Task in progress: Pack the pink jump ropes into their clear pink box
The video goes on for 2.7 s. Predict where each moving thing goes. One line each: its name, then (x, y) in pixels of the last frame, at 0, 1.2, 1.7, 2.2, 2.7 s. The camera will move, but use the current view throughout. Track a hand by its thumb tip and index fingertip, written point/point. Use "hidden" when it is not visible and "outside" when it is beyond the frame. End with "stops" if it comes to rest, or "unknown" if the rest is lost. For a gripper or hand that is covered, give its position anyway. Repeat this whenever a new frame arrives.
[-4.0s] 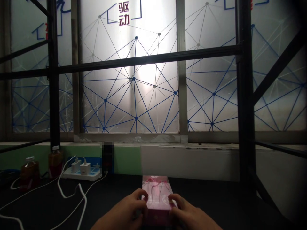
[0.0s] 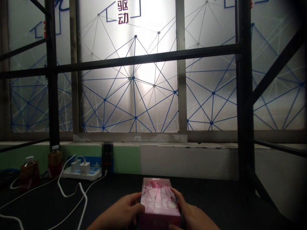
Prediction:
left hand: (144, 209)/(150, 200) outside/(148, 204) (149, 222)/(150, 205) (149, 222)/(150, 204) (146, 227)/(150, 205)
right hand: (176, 229)/(170, 190) (174, 218)/(168, 198) unknown

